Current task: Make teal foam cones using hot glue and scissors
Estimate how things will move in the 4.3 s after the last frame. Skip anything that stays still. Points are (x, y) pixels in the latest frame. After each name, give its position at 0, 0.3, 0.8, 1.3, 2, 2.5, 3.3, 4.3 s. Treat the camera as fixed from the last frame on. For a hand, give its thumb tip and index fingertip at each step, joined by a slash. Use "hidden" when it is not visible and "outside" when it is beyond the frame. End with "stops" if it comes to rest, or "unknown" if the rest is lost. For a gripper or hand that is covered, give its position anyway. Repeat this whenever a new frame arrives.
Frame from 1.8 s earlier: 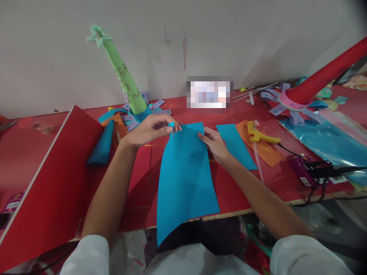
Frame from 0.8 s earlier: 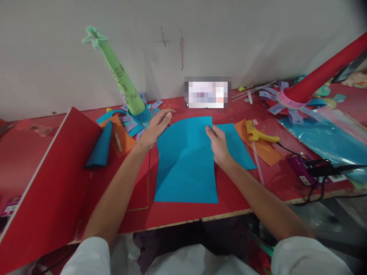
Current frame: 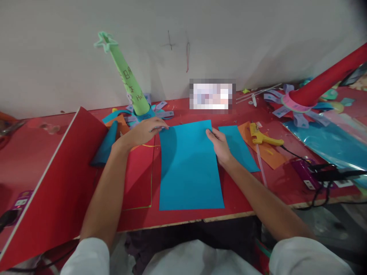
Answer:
large teal foam sheet: (190, 166) (190, 166) (192, 172) (190, 173) (192, 181) (194, 183) (201, 186) (196, 181)
left hand: (163, 129)/(169, 130) (166, 134)/(168, 134) (163, 142)/(172, 145) (165, 140)/(169, 144) (179, 132)/(174, 137) (187, 131)/(180, 137) (187, 132)/(182, 138) (184, 130)/(183, 126)
right hand: (206, 130)/(210, 140) (207, 128)/(209, 137) (204, 131)/(202, 136) (202, 132)/(199, 137) (198, 137)/(197, 143) (197, 141)/(189, 135) (197, 144)/(187, 138) (197, 139)/(191, 133)

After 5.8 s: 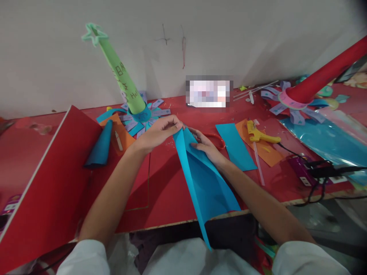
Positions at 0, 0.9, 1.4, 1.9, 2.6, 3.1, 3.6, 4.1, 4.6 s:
large teal foam sheet: (203, 183) (200, 182) (198, 186) (189, 191) (195, 187) (198, 187) (200, 185) (204, 184) (206, 187)
left hand: (185, 124)/(179, 132) (186, 129)/(182, 132) (189, 132)/(185, 129) (196, 133)/(188, 131) (191, 137)/(191, 129) (189, 136)/(189, 128) (188, 134)/(188, 126) (187, 135)/(189, 124) (188, 136)/(191, 124)
right hand: (190, 144)/(185, 129) (186, 146)/(185, 128) (193, 138)/(190, 138) (191, 141)/(192, 142) (193, 139)/(198, 144) (194, 137)/(201, 143) (195, 136)/(200, 142) (197, 135)/(201, 140) (192, 140)/(196, 142)

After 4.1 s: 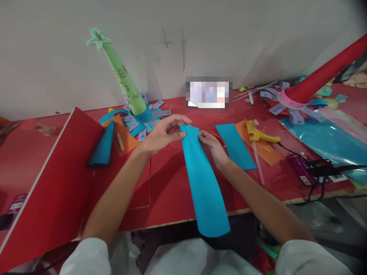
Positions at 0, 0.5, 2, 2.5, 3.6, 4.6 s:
large teal foam sheet: (204, 183) (207, 186) (198, 194) (197, 187) (212, 186) (215, 182)
left hand: (188, 135)/(190, 124) (188, 136)/(191, 124) (192, 141)/(192, 126) (192, 133)/(190, 124) (179, 141)/(190, 133) (188, 138)/(187, 130)
right hand: (197, 135)/(201, 140) (193, 140)/(196, 142) (188, 148)/(189, 149) (195, 138)/(185, 139) (192, 163)/(181, 147) (199, 135)/(197, 142)

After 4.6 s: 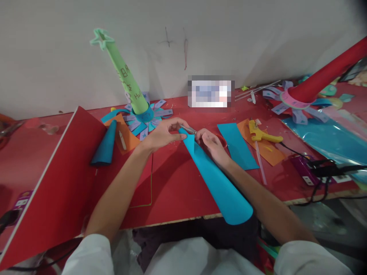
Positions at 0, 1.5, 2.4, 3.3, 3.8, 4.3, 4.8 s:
right hand: (201, 134)/(199, 141) (196, 138)/(202, 144) (194, 142)/(196, 142) (193, 142)/(187, 144) (190, 145)/(186, 146) (192, 139)/(186, 149) (195, 140)/(185, 152)

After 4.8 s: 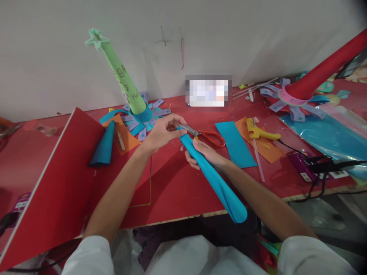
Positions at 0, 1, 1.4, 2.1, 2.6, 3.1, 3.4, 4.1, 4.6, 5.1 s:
large teal foam sheet: (214, 181) (218, 179) (218, 179) (223, 179) (218, 181) (212, 181) (211, 181) (211, 180) stops
left hand: (189, 133)/(184, 126) (183, 143)/(190, 123) (185, 139)/(189, 120) (186, 144)/(194, 123) (187, 143)/(190, 125) (185, 142)/(188, 125) (184, 141)/(188, 125) (183, 140)/(186, 125) stops
right hand: (192, 139)/(183, 151) (192, 138)/(186, 152) (193, 137)/(186, 152) (195, 135)/(191, 153) (196, 135)/(181, 151) (189, 153)/(177, 146) (188, 152)/(177, 145) (189, 150)/(176, 147) (189, 149)/(177, 147) (190, 147)/(178, 146)

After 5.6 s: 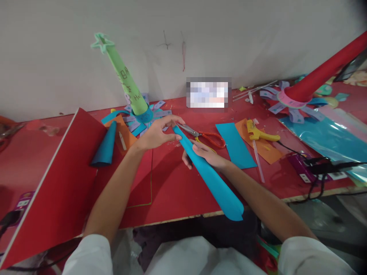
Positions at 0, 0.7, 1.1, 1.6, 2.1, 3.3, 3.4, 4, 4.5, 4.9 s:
large teal foam sheet: (211, 176) (211, 177) (210, 176) (207, 178) (203, 182) (212, 181) (212, 181) (217, 181) (211, 178) (208, 178)
left hand: (183, 139)/(183, 124) (183, 139)/(184, 124) (183, 138)/(183, 124) (181, 137)/(181, 123) (185, 137)/(184, 127) (183, 129)/(189, 130) (183, 131)/(189, 130) (186, 143)/(191, 131) (186, 137)/(184, 129) (188, 137)/(184, 130)
right hand: (191, 146)/(179, 147) (191, 146)/(179, 146) (191, 146)/(179, 147) (189, 149)/(178, 148) (184, 150)/(182, 151) (187, 144)/(185, 146) (188, 144)/(185, 147) (191, 145)/(187, 151) (192, 149)/(179, 145) (189, 143)/(187, 138)

